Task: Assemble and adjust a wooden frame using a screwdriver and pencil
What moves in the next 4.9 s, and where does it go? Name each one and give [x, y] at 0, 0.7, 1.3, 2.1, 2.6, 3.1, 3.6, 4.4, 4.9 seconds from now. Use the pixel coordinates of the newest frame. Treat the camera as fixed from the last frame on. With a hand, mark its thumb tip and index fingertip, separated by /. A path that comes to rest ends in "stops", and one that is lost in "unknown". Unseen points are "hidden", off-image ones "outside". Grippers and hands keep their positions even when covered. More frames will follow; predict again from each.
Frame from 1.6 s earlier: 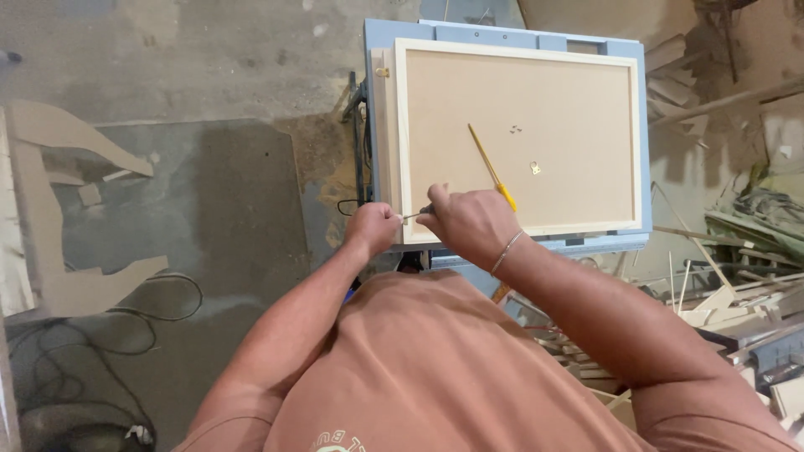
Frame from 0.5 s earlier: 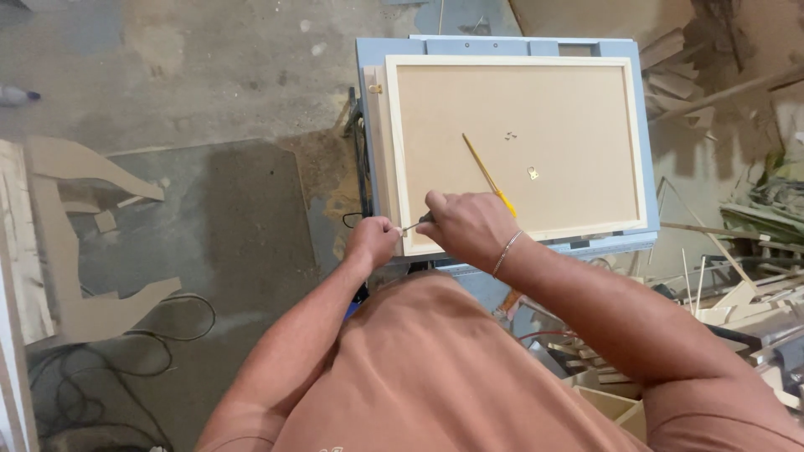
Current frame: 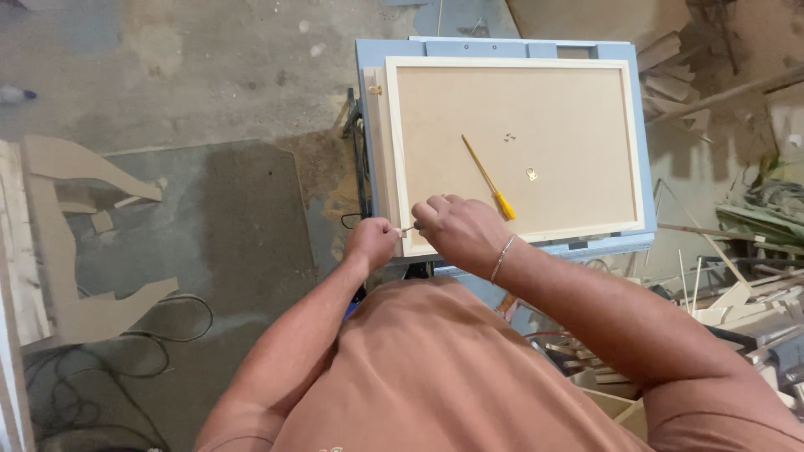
black-handled screwdriver: [418, 225] [414, 227] [420, 226] [420, 224] [422, 224] [485, 183] [533, 144] [519, 141] [422, 208]
right hand: [420, 231]/[430, 221] [414, 234]/[426, 220] [422, 232]/[432, 227] [422, 227]/[432, 216] [412, 228]/[433, 224] [498, 192]/[508, 179] [532, 148]/[529, 140] [520, 140]/[523, 139] [413, 232]/[415, 233]

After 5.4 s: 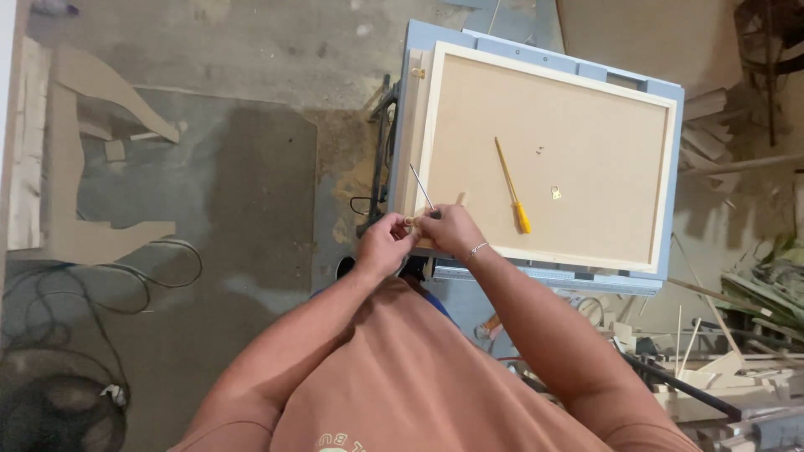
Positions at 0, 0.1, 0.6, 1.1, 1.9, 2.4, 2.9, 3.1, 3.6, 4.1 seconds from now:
black-handled screwdriver: [427, 200] [428, 201] [426, 203] [426, 206] [472, 240] [452, 236] [449, 231] [447, 230] [434, 230] [427, 235]
right hand: [418, 222]/[422, 227] [419, 223]/[423, 227] [416, 222]/[423, 227] [413, 223]/[422, 222] [491, 259]/[480, 246] [472, 243]/[464, 236] [465, 236]/[457, 233] [463, 233]/[452, 232] [433, 236]/[442, 230] [433, 242]/[435, 233]

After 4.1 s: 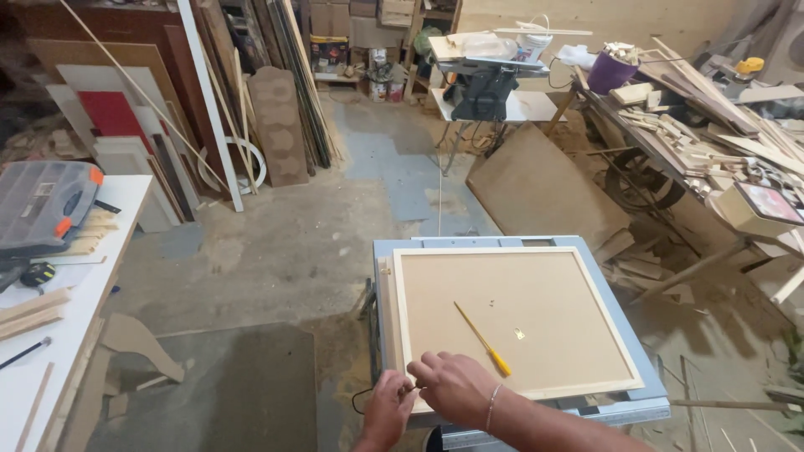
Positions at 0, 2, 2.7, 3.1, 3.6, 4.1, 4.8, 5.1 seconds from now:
left hand: [415, 393]/[410, 394] [415, 385]/[409, 386] [408, 383]/[407, 387] [412, 394]/[411, 397] [412, 398]/[402, 373] [414, 395]/[399, 398] stops
right hand: [422, 390]/[421, 381] [423, 374]/[449, 371] [414, 379]/[436, 368] [407, 380]/[438, 375] [426, 387]/[421, 382] [405, 387]/[431, 378] [407, 386]/[426, 380] [413, 381]/[430, 378]

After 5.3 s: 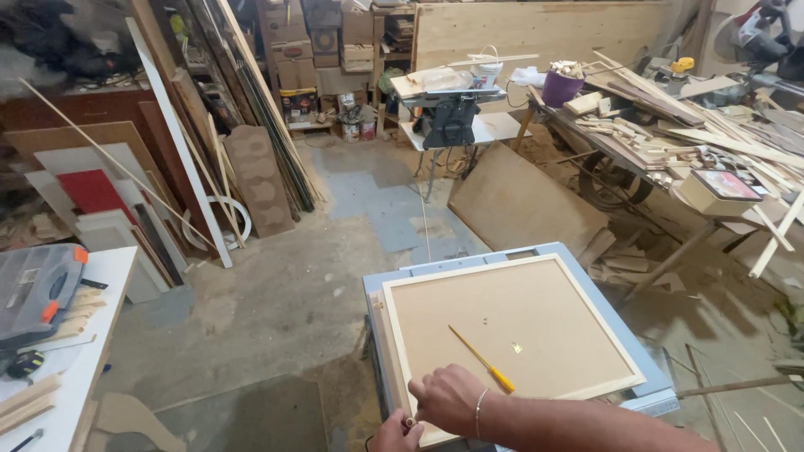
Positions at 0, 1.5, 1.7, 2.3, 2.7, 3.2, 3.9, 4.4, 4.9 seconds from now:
black-handled screwdriver: hidden [414, 414] [413, 412] [417, 415] [417, 418] [419, 417] [499, 350] [522, 359] [517, 366]
left hand: [423, 425]/[406, 431] [414, 421]/[416, 432] [415, 419]/[418, 431] [415, 420]/[421, 435] [413, 425]/[418, 439] [414, 426]/[420, 438] [417, 422]/[417, 430] [424, 422]/[412, 422] [469, 372]/[465, 376]
right hand: [415, 413]/[426, 395] [428, 414]/[427, 409] [425, 414]/[427, 406] [434, 419]/[432, 408] [437, 424]/[433, 410] [431, 422]/[432, 406] [522, 361]/[519, 347] [530, 372]/[536, 366] [522, 348]/[522, 344]

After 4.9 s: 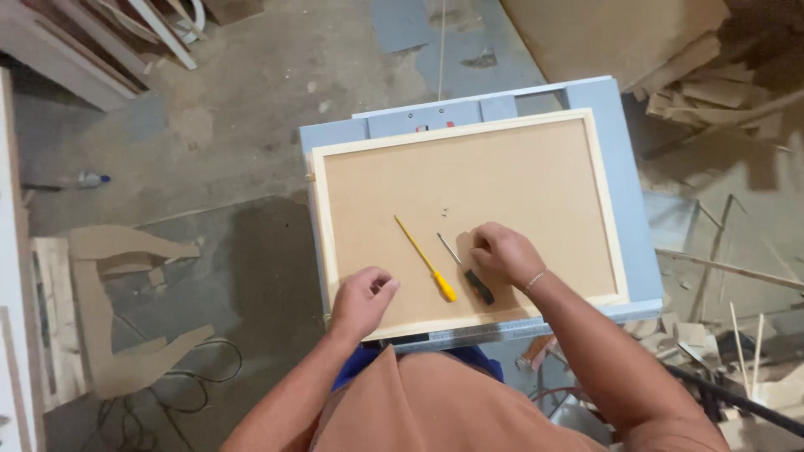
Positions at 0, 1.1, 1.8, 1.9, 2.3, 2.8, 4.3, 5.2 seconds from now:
small brass latch plate: [476, 241] [316, 208] [324, 181] stops
small wooden block: hidden [375, 278] [327, 171] [328, 172] hidden hidden hidden hidden
left hand: [397, 282]/[394, 283] [313, 209]/[315, 209] [315, 182]/[319, 176] [317, 182]/[319, 178] [315, 175]/[316, 171] [314, 176]/[317, 169] [320, 182]/[323, 182] [316, 180]/[320, 184]
right hand: [477, 251]/[480, 247] [374, 292]/[375, 272] [332, 185]/[329, 165] [333, 186]/[331, 167] [326, 187]/[326, 166] [322, 182]/[323, 167] [330, 175]/[336, 177] [327, 182]/[331, 176]

